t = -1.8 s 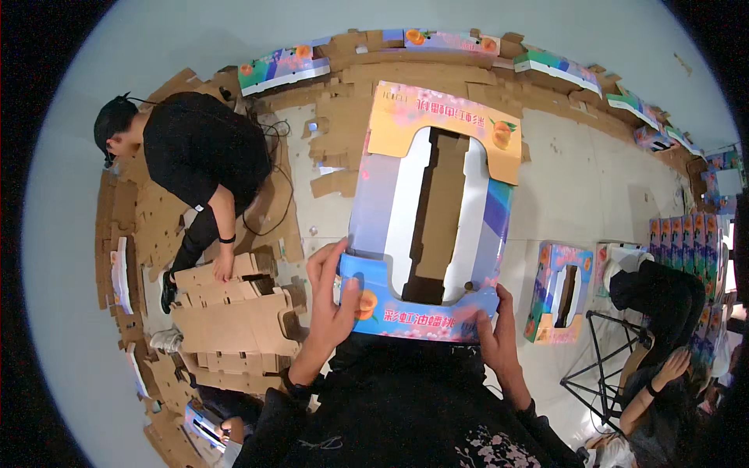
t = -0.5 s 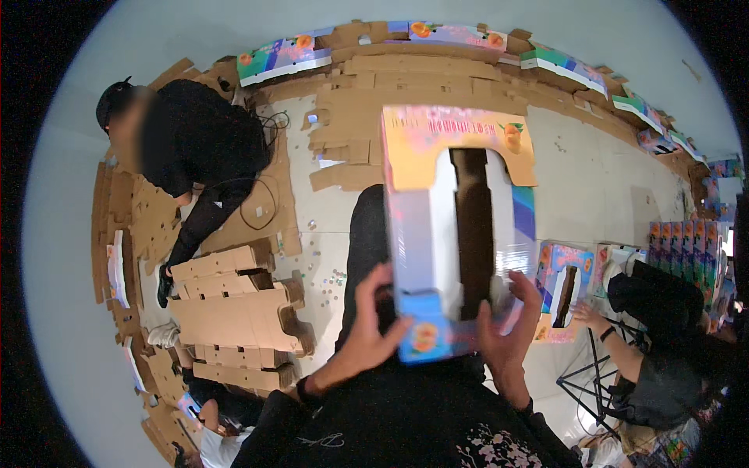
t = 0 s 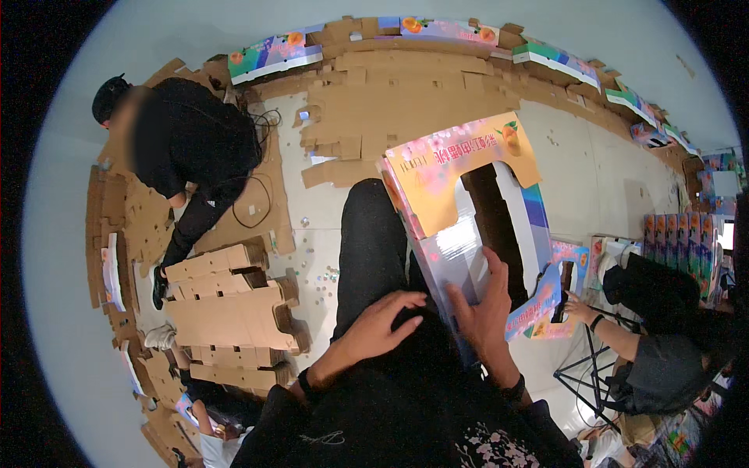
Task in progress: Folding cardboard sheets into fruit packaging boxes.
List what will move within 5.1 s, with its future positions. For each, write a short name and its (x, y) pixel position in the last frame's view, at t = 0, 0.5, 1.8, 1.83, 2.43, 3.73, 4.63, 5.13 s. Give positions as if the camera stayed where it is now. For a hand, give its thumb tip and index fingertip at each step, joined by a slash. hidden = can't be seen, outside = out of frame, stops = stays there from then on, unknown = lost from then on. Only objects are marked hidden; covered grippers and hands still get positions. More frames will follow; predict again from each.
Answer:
assembled colorful peach box: (477, 228) (473, 236) (554, 274) stops
stack of flat brown cardboard sheets: (229, 316) (229, 316) (229, 316) (229, 316) (229, 316) (230, 315) (226, 318) (207, 315)
left hand: (420, 322)/(423, 298) (430, 319)/(426, 296) (361, 287)/(360, 284) (351, 285)/(351, 282) (259, 298)/(278, 296) (279, 301)/(273, 296) (280, 310)/(263, 302) (237, 329)/(232, 323)
right hand: (447, 287)/(489, 251) (472, 273)/(492, 251) (547, 264)/(564, 262) (546, 258)/(563, 255) (406, 277)/(403, 261) (434, 250)/(432, 238) (435, 253)/(433, 241) (425, 251)/(424, 241)

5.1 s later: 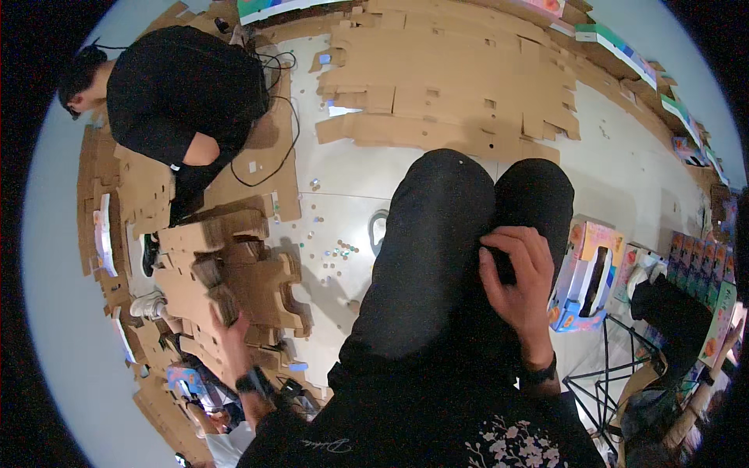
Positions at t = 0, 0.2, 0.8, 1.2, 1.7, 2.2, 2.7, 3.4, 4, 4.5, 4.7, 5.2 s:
stack of flat brown cardboard sheets: (193, 292) (178, 309) (268, 342) (267, 340) (306, 273) (431, 89) (451, 72) stops
stack of flat brown cardboard sheets: hidden hidden hidden hidden (216, 296) (216, 296) (216, 296) (216, 296) (216, 296) (223, 291) (221, 286) (216, 280)
left hand: (227, 311)/(222, 301) (197, 375)/(202, 362) (284, 461)/(278, 449) (269, 423)/(273, 409) (262, 394)/(273, 377) (191, 108)/(223, 110) (332, 178)/(335, 177) (283, 294)/(289, 299) (290, 321)/(276, 317) (279, 272)/(293, 275) (285, 270)/(290, 267) (279, 259)/(282, 258)
right hand: (488, 253)/(491, 241) (458, 265)/(456, 248) (280, 235)/(309, 228) (255, 256)/(256, 259) (320, 125)/(340, 120) (685, 150)/(660, 128) (527, 207)/(521, 204) (615, 286)/(601, 269) (473, 290)/(467, 271) (471, 288)/(466, 268) (475, 287)/(470, 268) (471, 288)/(472, 273)

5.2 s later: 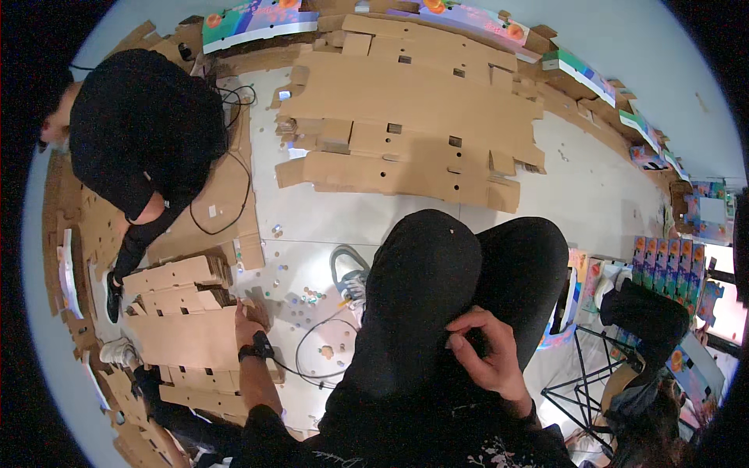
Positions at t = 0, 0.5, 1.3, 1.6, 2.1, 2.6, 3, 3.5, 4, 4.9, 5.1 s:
stack of flat brown cardboard sheets: (187, 337) (188, 338) (187, 341) (194, 352) (279, 402) (269, 392) (286, 320) (471, 139) (422, 94) stops
left hand: (244, 307)/(248, 305) (243, 308)/(252, 306) (228, 331)/(236, 324) (232, 373)/(242, 367) outside outside/(299, 455) outside/(304, 450) outside/(250, 391) (375, 182)/(371, 137) (493, 299)/(508, 271) (495, 302)/(509, 267)
right hand: (452, 340)/(452, 327) (453, 338)/(455, 329) (448, 342)/(451, 333) (425, 355)/(419, 332) (258, 292)/(282, 260) (271, 311)/(265, 318) (254, 276)/(263, 256) (689, 253)/(671, 229) (482, 282)/(477, 244) (487, 216)/(500, 184) (498, 210)/(506, 179)

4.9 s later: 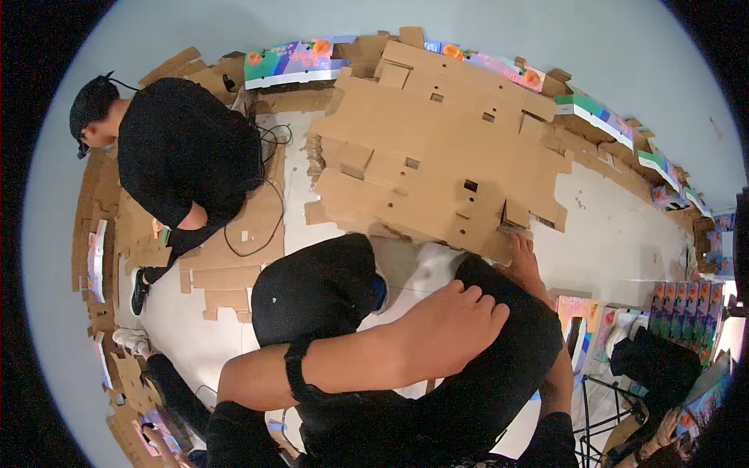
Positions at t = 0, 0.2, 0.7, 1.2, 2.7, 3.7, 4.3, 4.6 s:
printed die-cut cardboard box sheet: (439, 146) (430, 143) (430, 124) (392, 146) (425, 151) (437, 318) (427, 270) (461, 383)
left hand: (468, 343)/(484, 319) (469, 345)/(483, 315) (520, 289)/(531, 271) (519, 239)/(519, 189) (333, 256)/(327, 245) (317, 457)/(294, 405) (332, 400)/(334, 386) (340, 404)/(344, 397)
right hand: (496, 265)/(509, 234) (506, 260)/(515, 229) (562, 203)/(561, 186) (514, 123)/(507, 150) (565, 251)/(598, 210) outside/(505, 433) (589, 406)/(606, 387) (600, 461)/(604, 399)

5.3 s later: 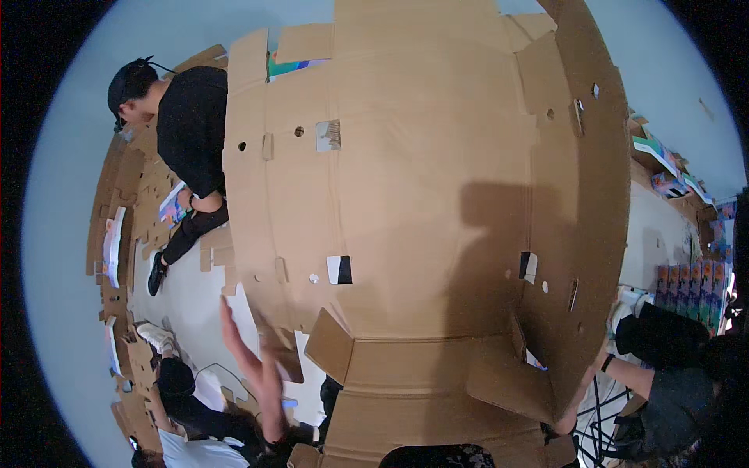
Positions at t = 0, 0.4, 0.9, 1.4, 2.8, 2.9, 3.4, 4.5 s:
printed die-cut cardboard box sheet: (424, 211) (425, 216) (429, 220) (432, 228) (458, 235) (460, 234) (461, 232) (414, 351)
left hand: (267, 336)/(230, 312) (225, 360)/(231, 331) (243, 331)/(230, 294) (272, 317)/(233, 264) (362, 410)/(306, 326) (347, 376)/(269, 311) (329, 343)/(333, 292) (364, 350)/(391, 280)
right hand: (513, 386)/(556, 340) (516, 383)/(548, 346) (503, 394)/(540, 351) (513, 380)/(551, 346) (529, 400)/(548, 349) (536, 381)/(565, 338) (552, 367)/(555, 324) (512, 378)/(491, 326)

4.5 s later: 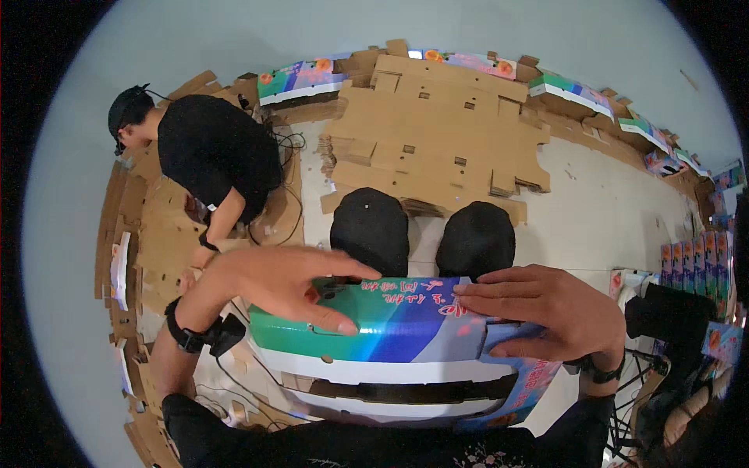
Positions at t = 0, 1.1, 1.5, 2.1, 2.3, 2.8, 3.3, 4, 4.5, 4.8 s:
printed die-cut cardboard box sheet: (398, 333) (415, 166) (421, 200) (420, 206) (426, 208) (427, 203) (425, 211) (417, 190) (416, 188) (419, 181)
left hand: (349, 333)/(374, 270) (293, 206)/(293, 175) (317, 251)/(323, 233) (306, 270)/(305, 222) (389, 360)/(383, 288) (346, 336)/(298, 285) (342, 368)/(318, 351) (368, 361)/(345, 331) (363, 353)/(329, 317) (360, 321)/(310, 258)
right hand: (500, 357)/(471, 304) (577, 184)/(561, 138) (539, 245)/(543, 204) (470, 353)/(465, 296) (481, 324)/(470, 291) (510, 329)/(550, 276) (488, 377)/(514, 355) (502, 345)/(515, 326) (491, 339)/(506, 312) (492, 323)/(521, 288)

